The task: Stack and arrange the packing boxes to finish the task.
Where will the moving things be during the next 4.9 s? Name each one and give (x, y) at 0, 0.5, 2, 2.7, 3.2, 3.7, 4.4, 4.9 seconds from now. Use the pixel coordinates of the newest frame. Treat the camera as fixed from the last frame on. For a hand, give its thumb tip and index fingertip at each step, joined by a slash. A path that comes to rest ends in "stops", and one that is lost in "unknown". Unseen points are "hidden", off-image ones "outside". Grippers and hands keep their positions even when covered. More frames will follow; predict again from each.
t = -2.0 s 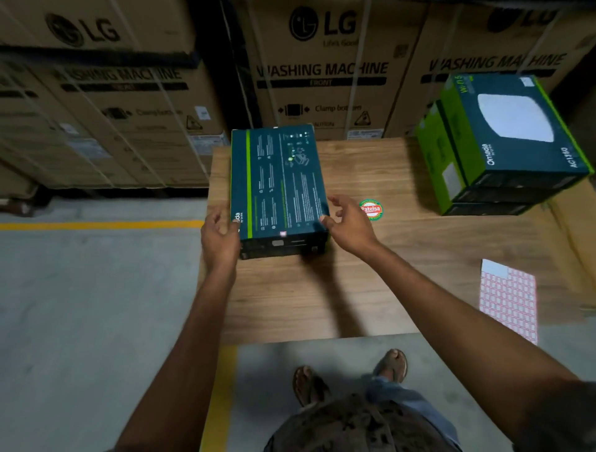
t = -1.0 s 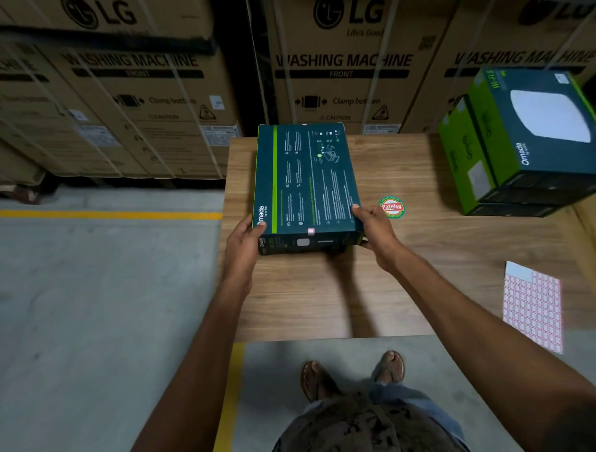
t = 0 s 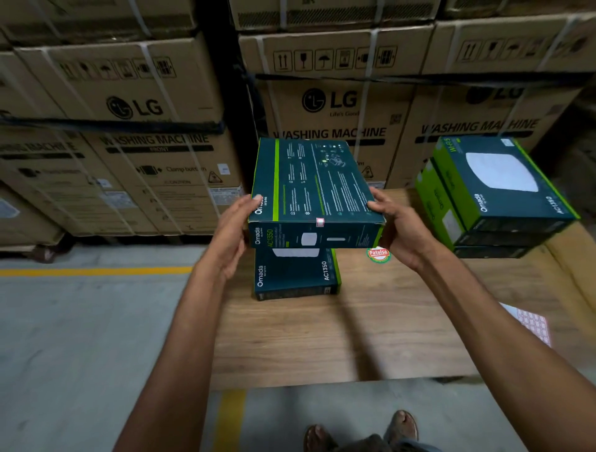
teal and green Omada box: (312, 193) (312, 188) (322, 217) (331, 212) (352, 208) (402, 188) (520, 138) (516, 164)
left hand: (262, 194)/(261, 195) (270, 194)/(258, 181) (261, 202)/(276, 205) (271, 223)/(277, 230) (299, 194)/(309, 206) (343, 158)/(350, 167) (483, 143)/(477, 141) (486, 167)/(467, 164)
right hand: (368, 208)/(362, 192) (348, 201)/(354, 205) (326, 185)/(332, 202) (363, 192)/(356, 194) (398, 191)/(385, 199) (458, 168)/(442, 174) (591, 145)/(572, 131) (575, 176)/(564, 162)

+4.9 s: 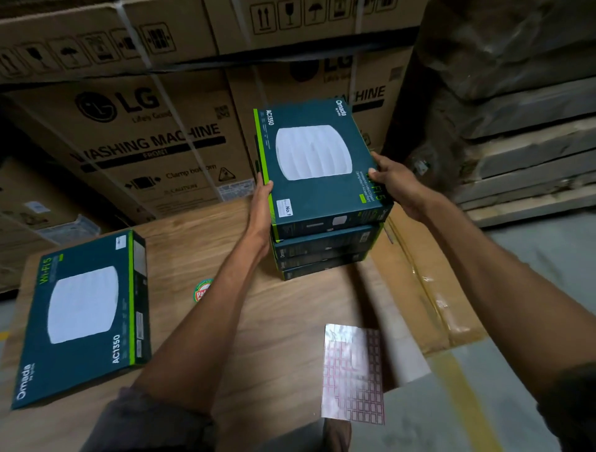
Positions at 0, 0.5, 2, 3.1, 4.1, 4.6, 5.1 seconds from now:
teal and green Omada box: (319, 168) (318, 168) (314, 179) stops
teal and green Omada box: (84, 312) (84, 312) (84, 312) (34, 329) (25, 329) (60, 377) (46, 334)
left hand: (276, 183)/(271, 175) (276, 187)/(270, 178) outside outside outside outside outside
right hand: (372, 176)/(366, 159) (373, 178)/(369, 158) (111, 320)/(102, 315) (29, 376)/(31, 311) outside/(34, 298) (37, 399)/(63, 380) outside/(44, 313)

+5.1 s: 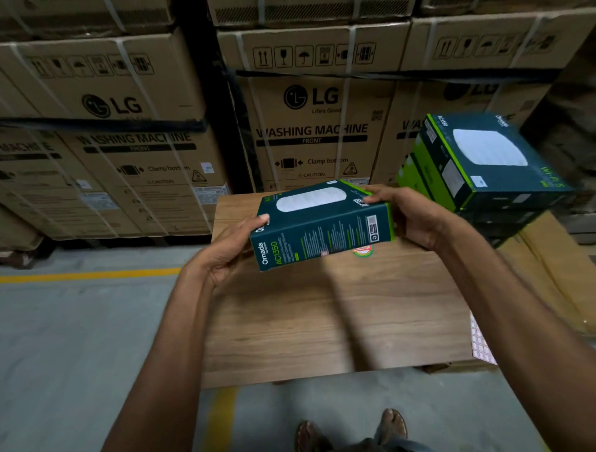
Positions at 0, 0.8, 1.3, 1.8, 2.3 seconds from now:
teal and green Omada box: (321, 222) (551, 103) (558, 122) (536, 130) (533, 132)
left hand: (270, 214)/(278, 217) (542, 83)/(455, 89) (530, 169)/(499, 111) (516, 188)/(484, 133) (508, 192)/(479, 138)
right hand: (363, 200)/(355, 197) outside outside/(581, 119) (575, 162)/(559, 138) (572, 166)/(553, 148)

